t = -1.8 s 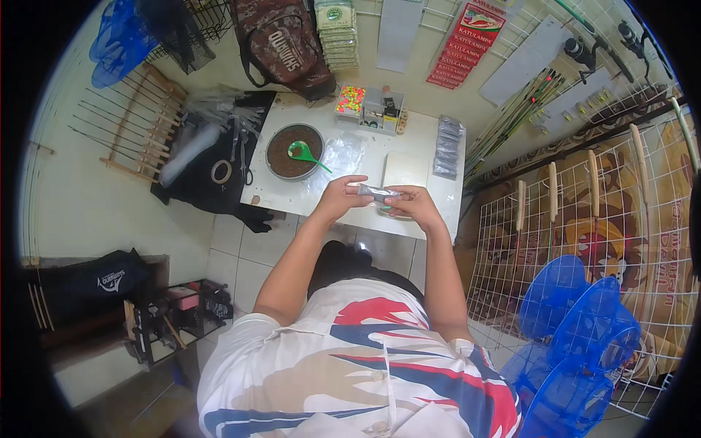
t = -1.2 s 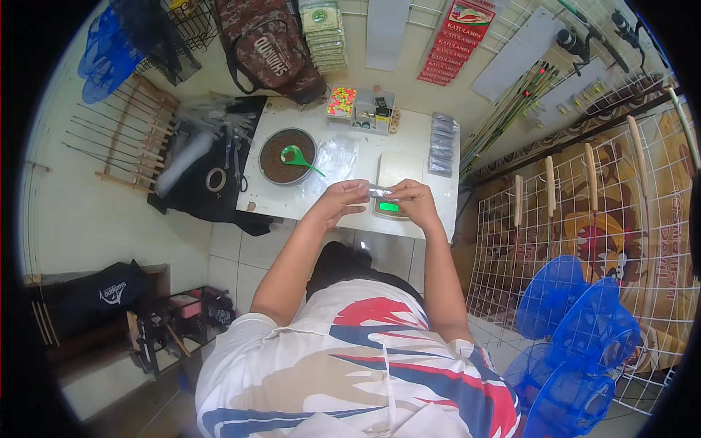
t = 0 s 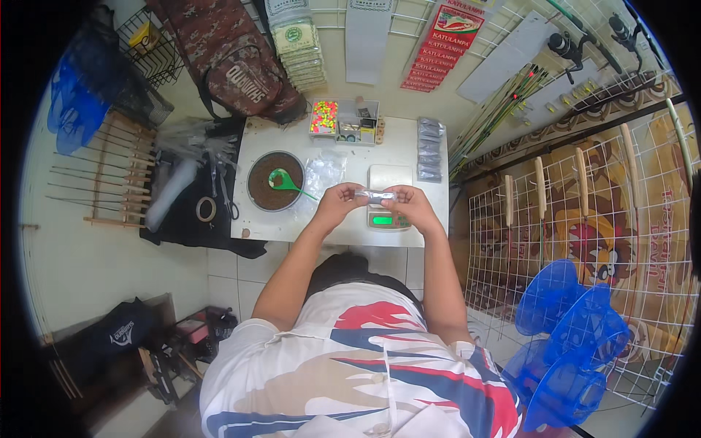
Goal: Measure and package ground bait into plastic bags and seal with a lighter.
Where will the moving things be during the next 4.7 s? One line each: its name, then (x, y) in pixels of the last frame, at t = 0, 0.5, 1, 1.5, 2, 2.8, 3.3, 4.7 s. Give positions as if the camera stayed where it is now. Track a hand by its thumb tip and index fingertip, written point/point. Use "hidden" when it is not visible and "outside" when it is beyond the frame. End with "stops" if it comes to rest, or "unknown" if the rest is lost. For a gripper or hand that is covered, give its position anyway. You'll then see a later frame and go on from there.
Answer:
small rolled plastic packet of ground bait: (376, 195) (372, 191) (376, 197) (385, 193) (414, 174) (426, 148) (428, 144) (429, 139)
left hand: (366, 200)/(364, 192) (369, 195)/(370, 187) (366, 203)/(367, 195) (372, 195)/(372, 192) (404, 180)/(401, 175) (421, 149)/(412, 147) (421, 148)/(412, 147) (367, 208)/(364, 203)
right hand: (384, 203)/(384, 196) (382, 199)/(382, 191) (386, 203)/(387, 195) (397, 199)/(397, 192) (424, 178)/(424, 175) (430, 150)/(432, 152) (437, 148)/(440, 148) (386, 188)/(386, 184)

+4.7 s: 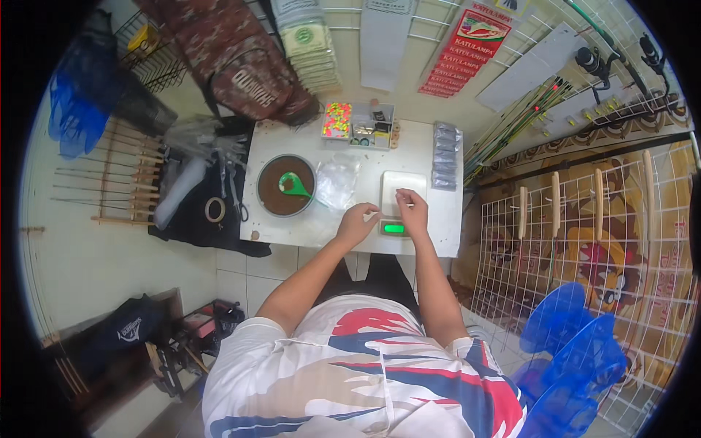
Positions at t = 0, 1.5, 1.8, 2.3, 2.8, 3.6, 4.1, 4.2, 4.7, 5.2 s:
empty clear plastic bag: hidden (352, 226) (344, 220) (340, 216) (339, 214) (337, 218) (339, 217) (340, 219) (342, 217) (346, 213)
left hand: (379, 216)/(376, 210) (339, 238)/(340, 232) (342, 234)/(339, 210) (339, 222)/(332, 224) (343, 222)/(340, 216) (332, 210)/(332, 211) (341, 226)/(340, 215) (342, 227)/(341, 216) (337, 221)/(332, 220) (335, 218)/(334, 212)
right hand: (398, 196)/(399, 191) (360, 212)/(358, 211) (355, 216)/(356, 216) (349, 211)/(357, 213) (350, 215)/(351, 208) (352, 215)/(349, 217) (345, 224)/(349, 212) (343, 225)/(347, 214) (350, 221)/(353, 208) (357, 216)/(361, 212)

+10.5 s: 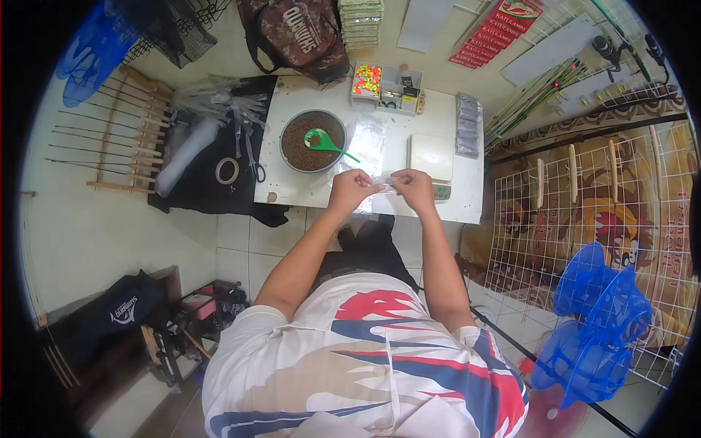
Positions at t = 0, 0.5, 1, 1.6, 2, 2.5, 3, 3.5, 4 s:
empty clear plastic bag: (383, 184) (375, 182) (366, 174) (374, 172) (378, 175) (379, 181) (372, 165) stops
left hand: (380, 189)/(368, 181) (363, 175)/(368, 175) (353, 171)/(362, 168) (367, 177)/(366, 175) (364, 172)/(367, 174) (371, 175)/(374, 172) (366, 172)/(356, 167) (363, 166)/(358, 163) (360, 165)/(358, 159)
right hand: (392, 183)/(394, 177) (385, 176)/(380, 176) (380, 169)/(375, 167) (388, 170)/(385, 169) (392, 172)/(390, 171) (391, 177)/(389, 176) (376, 171)/(384, 166) (386, 160)/(393, 162) (382, 163)/(392, 163)

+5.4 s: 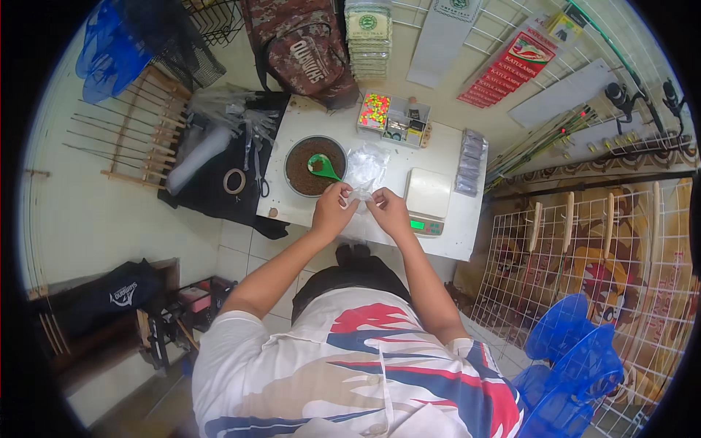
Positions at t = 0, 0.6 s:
empty clear plastic bag: (360, 197) (336, 215)
left hand: (357, 205)/(349, 191) (346, 228)/(338, 199)
right hand: (368, 202)/(374, 200) (345, 212)/(346, 211)

